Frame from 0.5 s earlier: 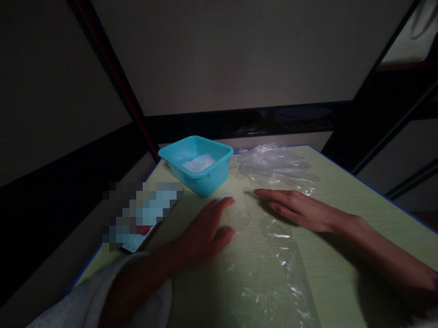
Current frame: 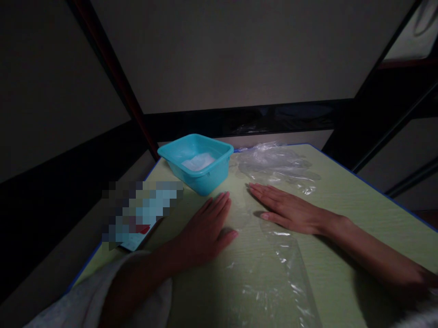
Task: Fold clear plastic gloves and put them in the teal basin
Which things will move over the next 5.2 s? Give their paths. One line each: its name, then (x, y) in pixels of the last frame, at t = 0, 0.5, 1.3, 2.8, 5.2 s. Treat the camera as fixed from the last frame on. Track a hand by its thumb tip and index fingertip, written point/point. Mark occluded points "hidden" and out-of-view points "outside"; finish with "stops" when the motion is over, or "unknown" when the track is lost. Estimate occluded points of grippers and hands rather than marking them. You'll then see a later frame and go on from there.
left hand: (235, 236)/(234, 204) (233, 230)/(231, 201) (234, 233)/(233, 204) outside/(299, 311) (233, 226)/(230, 231)
right hand: (260, 219)/(247, 192) (258, 220)/(246, 192) (259, 225)/(245, 195) (251, 241)/(234, 214) unknown

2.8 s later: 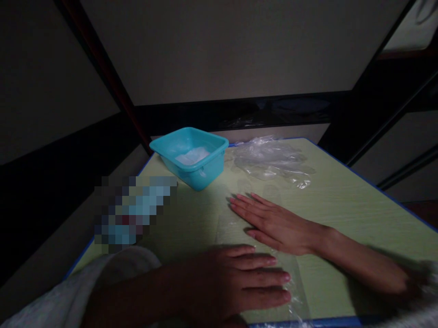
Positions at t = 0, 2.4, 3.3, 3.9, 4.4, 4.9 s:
clear plastic glove: (257, 244) (255, 245) (250, 225) (248, 211) stops
left hand: outside/(290, 300) (227, 220)/(225, 226) (222, 202)/(225, 219) (229, 218)/(228, 205) (225, 221)/(227, 201) (226, 220)/(226, 201)

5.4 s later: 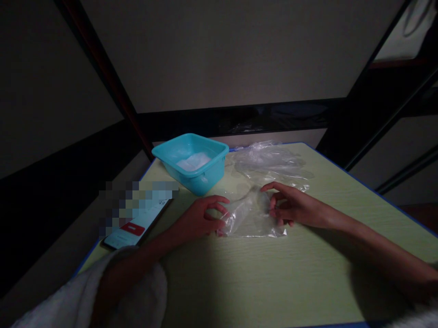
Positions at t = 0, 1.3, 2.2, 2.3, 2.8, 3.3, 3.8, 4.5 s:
left hand: (227, 226)/(230, 206) (224, 221)/(225, 200) (227, 235)/(230, 200) (228, 236)/(230, 201) (227, 234)/(231, 202) (232, 230)/(237, 209) (247, 273)/(252, 225) (233, 228)/(232, 199)
right hand: (270, 215)/(262, 196) (273, 213)/(263, 200) (282, 232)/(270, 208) (283, 232)/(270, 209) (283, 233)/(270, 212) (269, 209)/(263, 202) (253, 226)/(246, 197) (254, 233)/(247, 196)

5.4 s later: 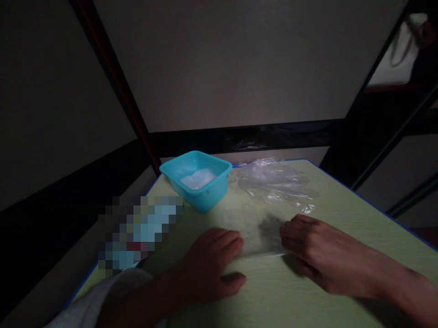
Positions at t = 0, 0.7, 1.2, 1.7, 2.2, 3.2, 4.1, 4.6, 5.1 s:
clear plastic glove: (259, 232) (277, 266) (249, 256) (253, 277) (251, 281) (247, 264) (247, 262) (248, 253) (247, 239)
left hand: (241, 274)/(246, 246) (234, 238)/(228, 262) (230, 231)/(219, 233) (221, 215)/(213, 208) (221, 221)/(218, 219) (216, 219)/(216, 218) (236, 250)/(242, 255) (238, 251)/(244, 258) (236, 236)/(235, 230)
right hand: (295, 256)/(289, 260) (294, 221)/(303, 230) (261, 226)/(268, 226) (282, 246)/(276, 238) (278, 262)/(288, 262) (276, 286)/(254, 218) (283, 290)/(274, 293) (292, 273)/(281, 280) (258, 218)/(264, 223)

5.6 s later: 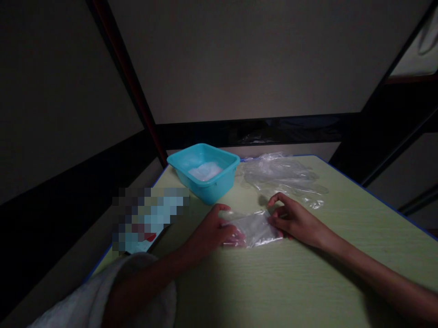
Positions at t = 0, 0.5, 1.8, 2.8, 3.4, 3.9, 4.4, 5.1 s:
clear plastic glove: (252, 229) (250, 228) (249, 229) (256, 248) (255, 249) (255, 240) (256, 229) (243, 229)
right hand: (266, 219)/(270, 208) (267, 213)/(268, 205) (254, 252)/(245, 213) (279, 284)/(272, 272) (278, 270)/(278, 277) (279, 255)/(277, 265) (267, 233)/(271, 225) (249, 269)/(236, 222)

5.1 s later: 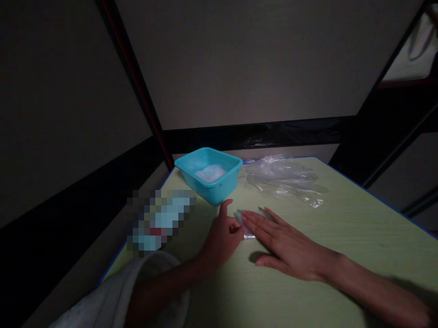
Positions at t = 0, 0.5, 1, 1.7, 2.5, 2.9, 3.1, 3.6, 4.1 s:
clear plastic glove: (247, 227) (249, 230) (249, 231) (249, 227) (272, 190) (270, 189) (256, 213) (247, 212) (247, 217)
teal plastic basin: (209, 175) (209, 175) (209, 175) (209, 175) (224, 172) (263, 208) (267, 213) (265, 207) (268, 211)
left hand: (241, 229)/(234, 201) (245, 241)/(249, 215) (249, 261)/(249, 222) (242, 236)/(247, 237) (205, 180)/(203, 186) (216, 203)/(216, 209) (222, 209)/(220, 216) stops
right hand: (254, 263)/(240, 220) (253, 266)/(241, 221) (253, 263)/(242, 216) (260, 230)/(253, 234) (275, 173)/(279, 183) (274, 170)/(271, 175) (257, 204)/(247, 202) (245, 199)/(236, 199) (239, 218)/(240, 217)

